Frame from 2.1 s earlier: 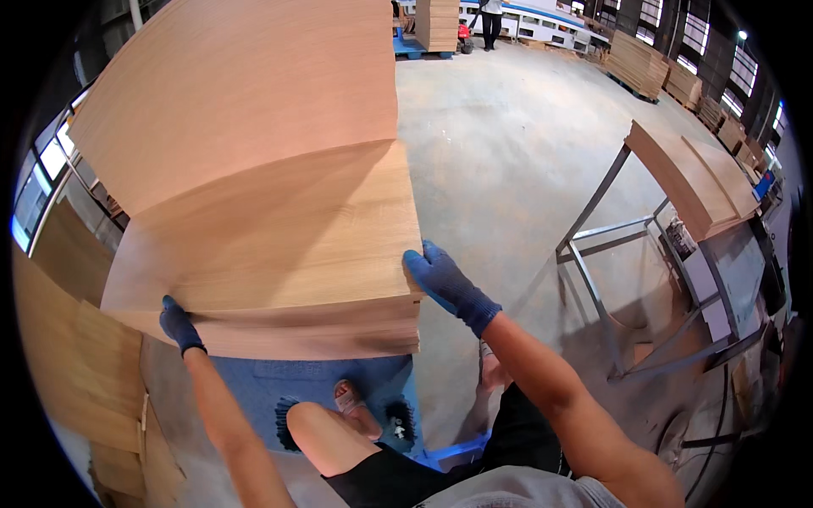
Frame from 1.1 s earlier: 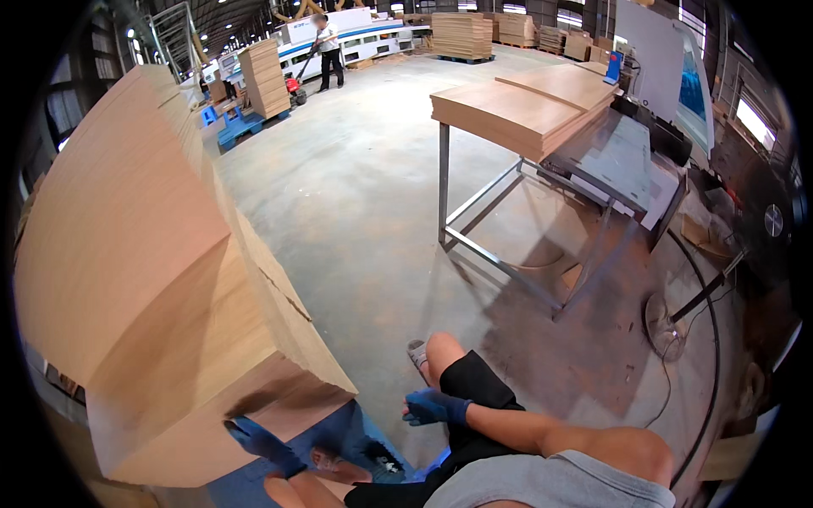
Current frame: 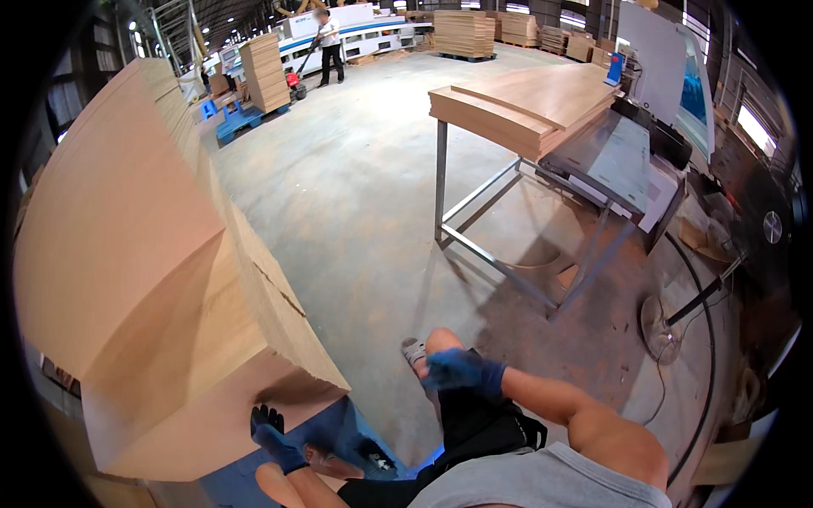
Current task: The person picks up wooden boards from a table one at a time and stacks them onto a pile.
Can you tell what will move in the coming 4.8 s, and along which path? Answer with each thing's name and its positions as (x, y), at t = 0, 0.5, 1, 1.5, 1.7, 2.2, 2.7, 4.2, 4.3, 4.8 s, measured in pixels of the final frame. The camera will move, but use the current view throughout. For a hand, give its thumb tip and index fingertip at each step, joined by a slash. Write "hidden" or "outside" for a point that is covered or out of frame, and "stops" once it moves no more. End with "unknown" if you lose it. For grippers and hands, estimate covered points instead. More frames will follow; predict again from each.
light wooden board: (546, 94) (546, 94) (508, 117) (460, 145) (427, 164) (376, 219) (296, 284) (165, 343) (154, 346) (164, 332)
left hand: (254, 411)/(256, 405) (285, 395)/(292, 395) (318, 387)/(324, 390) (357, 342)/(362, 324) (361, 308)/(362, 283) (348, 356)/(346, 334) (235, 451)/(226, 432) (142, 417)/(152, 427) (141, 422)/(147, 430) (223, 421)/(224, 415)
right hand: (432, 359)/(426, 367) (508, 236)/(493, 242) (545, 169)/(516, 171) (526, 158)/(487, 151) (526, 165)/(482, 160) (466, 207)/(438, 203) (512, 188)/(489, 181) (264, 316)/(278, 319) (262, 318)/(274, 320) (410, 268)/(405, 274)

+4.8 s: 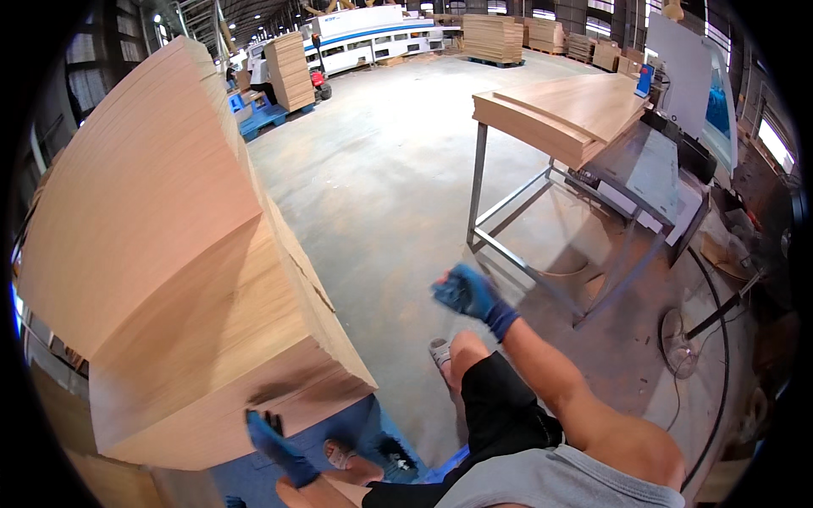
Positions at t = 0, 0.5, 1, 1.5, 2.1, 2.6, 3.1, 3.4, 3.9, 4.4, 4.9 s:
light wooden board: (582, 102) (573, 106) (475, 179) (360, 333) (244, 348) (185, 346) (187, 338) (179, 343) (188, 329) stops
left hand: (246, 419)/(247, 412) (366, 393)/(366, 387) (419, 334)/(412, 303) (210, 482)/(207, 458) (181, 455)/(178, 446) (155, 424)/(158, 432) (138, 414)/(153, 428) (138, 425)/(153, 432) (278, 404)/(279, 400) (297, 396)/(300, 394) (304, 402)/(306, 399)
right hand: (452, 268)/(447, 274) (591, 147)/(573, 151) (513, 253)/(483, 266) (642, 232)/(626, 217) (393, 400)/(382, 406) (367, 272)/(356, 286) (301, 313)/(312, 318) (292, 322)/(301, 320) (395, 384)/(399, 386) (441, 426)/(439, 420) (511, 271)/(498, 276)

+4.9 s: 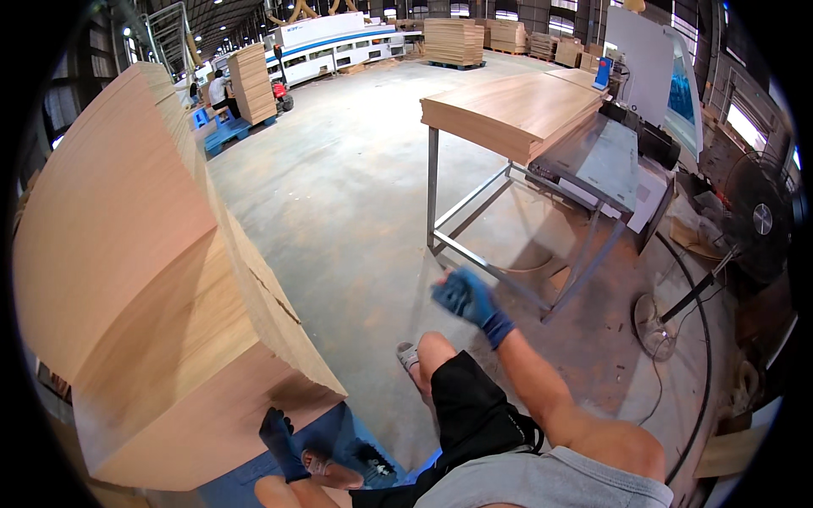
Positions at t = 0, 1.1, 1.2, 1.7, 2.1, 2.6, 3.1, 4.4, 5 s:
light wooden board: (523, 102) (391, 198) (356, 233) (258, 376) (183, 378) (150, 359) (148, 352) (159, 341) (159, 341)
light wooden board: (578, 79) (578, 79) (578, 79) (578, 79) (578, 79) (578, 79) (578, 79) (578, 79) (514, 106)
left hand: (274, 410)/(276, 407) (272, 367)/(287, 329) (238, 417)/(243, 380) outside/(154, 501) (161, 472)/(158, 467) (125, 436)/(129, 443) (113, 431)/(126, 443) (265, 413)/(269, 413) (298, 422)/(298, 426)
right hand: (462, 270)/(450, 276) (416, 295)/(389, 307) (480, 267)/(445, 274) (517, 275)/(496, 266) (361, 393)/(350, 398) (268, 306)/(277, 316) (250, 320)/(261, 321) (408, 376)/(406, 376) (545, 143)/(522, 155)

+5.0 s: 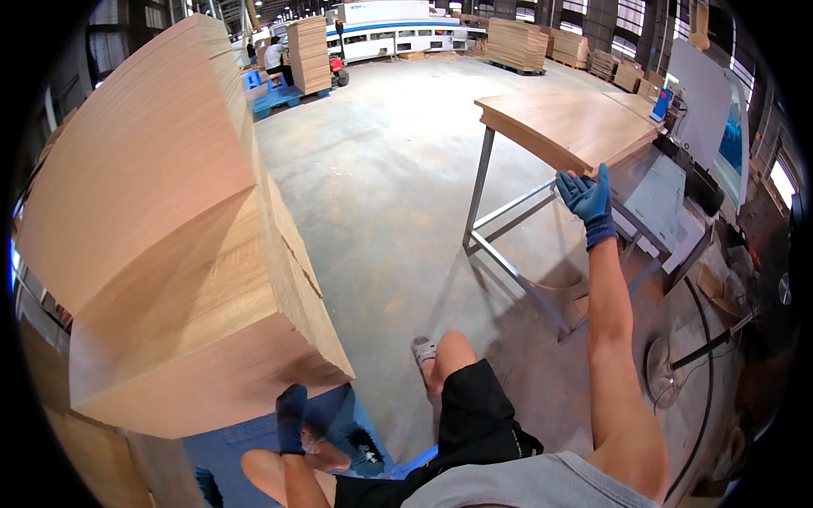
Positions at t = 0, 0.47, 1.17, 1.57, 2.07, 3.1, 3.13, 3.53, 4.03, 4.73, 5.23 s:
light wooden board: (578, 122) (528, 138) (324, 313) (225, 335) (160, 317) (166, 287) stops
light wooden board: (635, 104) (635, 104) (635, 104) (635, 104) (635, 104) (635, 104) (635, 104) (635, 104) (635, 104) (635, 104) (527, 132)
left hand: (301, 394)/(300, 398) (370, 340)/(381, 325) (183, 438)/(167, 431) (128, 439)/(127, 420) (130, 387)/(132, 393) (195, 386)/(196, 381) (205, 383)/(204, 378) (217, 390)/(214, 386) (196, 395)/(186, 396) (254, 396)/(257, 396) (358, 378)/(361, 370)
right hand: (602, 165)/(576, 173) (542, 202)/(519, 198) (638, 246)/(620, 230) (408, 337)/(388, 335) (337, 262)/(326, 271) (317, 311)/(317, 324) (331, 325)/(332, 336) (404, 417)/(407, 415) (410, 419)/(408, 413) (592, 180)/(569, 184) (551, 176)/(537, 165)

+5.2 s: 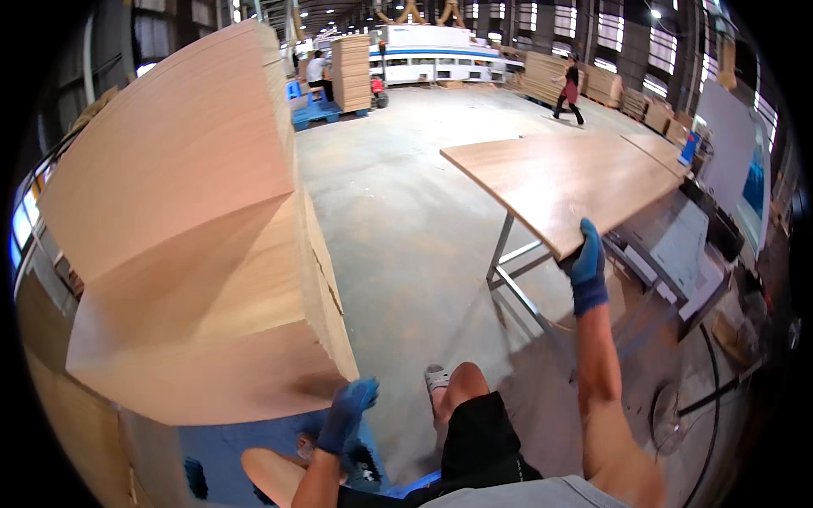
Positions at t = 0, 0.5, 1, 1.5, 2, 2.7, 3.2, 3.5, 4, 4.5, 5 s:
light wooden board: (568, 180) (446, 259) (315, 319) (220, 303) (193, 284) (197, 274) (203, 277) stops
light wooden board: (658, 150) (658, 150) (658, 150) (658, 150) (658, 150) (658, 150) (658, 150) (658, 150) (658, 150) (615, 167) (586, 189)
left hand: (375, 396)/(379, 388) (324, 371)/(302, 342) (150, 440)/(153, 411) (156, 372)/(150, 371) (137, 336)/(127, 353) (136, 334)/(134, 348) (134, 331)/(135, 349) (142, 348)/(149, 353) (308, 396)/(312, 393) (341, 398)/(345, 399) (418, 320)/(438, 312)
right hand: (584, 221)/(572, 208) (538, 332)/(513, 316) (546, 330)/(530, 318) (409, 335)/(390, 340) (299, 286)/(309, 290) (299, 284)/(309, 280) (356, 321)/(351, 327) (411, 345)/(403, 351) (533, 317)/(524, 318) (630, 215)/(613, 218) (559, 267)/(542, 274)

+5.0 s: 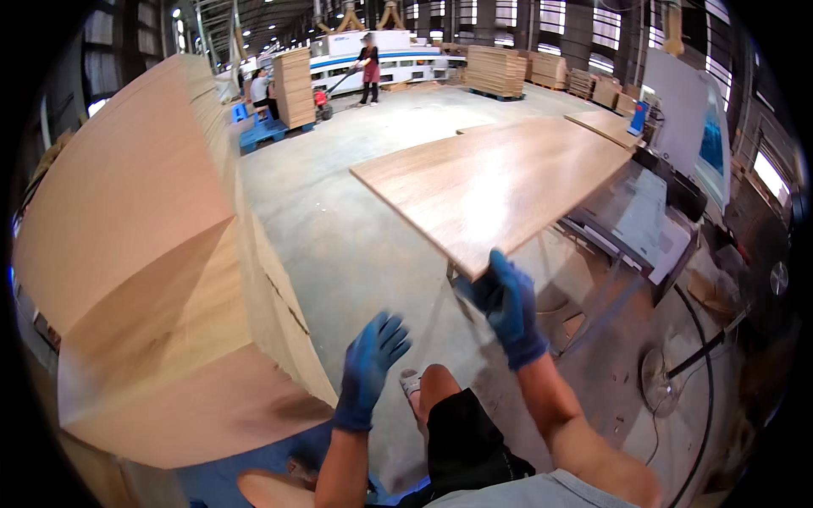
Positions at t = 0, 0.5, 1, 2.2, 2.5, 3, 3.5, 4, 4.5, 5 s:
light wooden board: (508, 178) (316, 310) (225, 355) (147, 321) (149, 320) (152, 315) (150, 320) (149, 319) (151, 320) (154, 314)
left hand: (370, 330)/(390, 319) (205, 437)/(181, 426) (140, 459)/(137, 441) (98, 382)/(113, 399) (95, 385)/(111, 402) (97, 383)/(111, 401) (95, 387)/(108, 403) (97, 386)/(112, 402) (97, 388)/(109, 402) (101, 381)/(115, 396)
right hand: (504, 259)/(488, 268) (560, 294)/(545, 283) (358, 406)/(337, 401) (255, 316)/(264, 318) (247, 318)/(256, 316) (249, 324)/(251, 299) (255, 331)/(249, 307) (258, 329)/(252, 308) (258, 330)/(253, 310) (266, 326)/(260, 307)

